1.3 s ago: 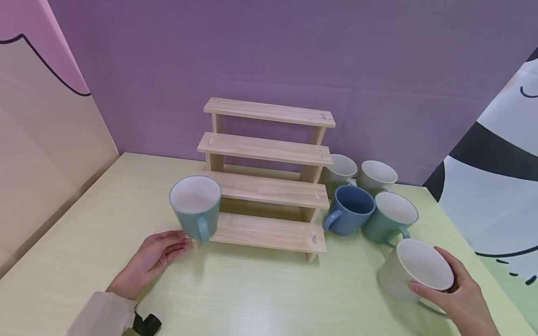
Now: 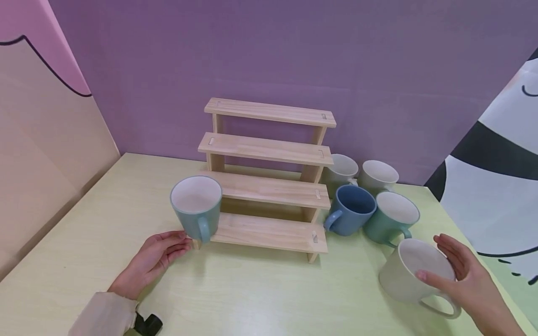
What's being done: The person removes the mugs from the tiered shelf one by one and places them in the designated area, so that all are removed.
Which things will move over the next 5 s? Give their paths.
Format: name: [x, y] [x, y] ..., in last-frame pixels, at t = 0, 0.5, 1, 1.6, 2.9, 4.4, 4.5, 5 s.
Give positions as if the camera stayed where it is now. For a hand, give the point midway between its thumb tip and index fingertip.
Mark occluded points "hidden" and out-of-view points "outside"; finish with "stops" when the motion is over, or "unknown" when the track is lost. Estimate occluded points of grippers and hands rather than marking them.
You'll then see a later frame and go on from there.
right hand: [433, 244] [427, 236] [404, 229] [380, 226] [329, 224] [278, 210] [273, 209] [252, 202]

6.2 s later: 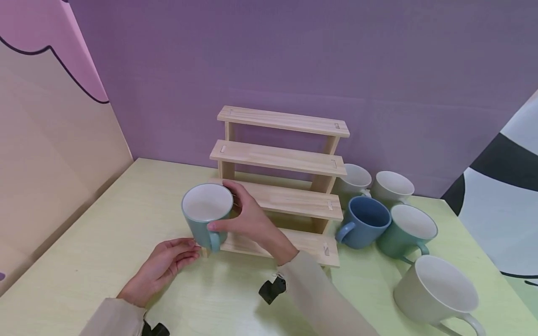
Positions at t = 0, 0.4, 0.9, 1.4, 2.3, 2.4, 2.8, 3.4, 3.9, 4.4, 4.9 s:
teal mug with white interior: [208, 216] [208, 216] [209, 217] [213, 220] [243, 229] [245, 230] [264, 232] [301, 237] [331, 241] [355, 247] [369, 248]
right hand: [227, 201] [223, 200] [221, 201] [225, 207] [254, 214] [257, 214] [275, 216] [312, 220] [344, 223] [370, 229] [383, 232]

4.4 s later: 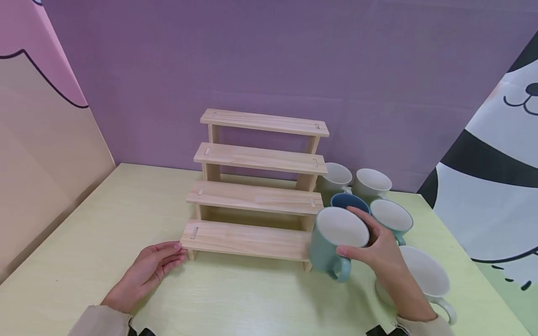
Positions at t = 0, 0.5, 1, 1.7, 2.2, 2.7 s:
teal mug with white interior: [337, 241] [350, 242] [354, 245] [349, 253] [349, 257] [350, 258]
right hand: [350, 223] [362, 225] [367, 228] [360, 238] [360, 243] [362, 244]

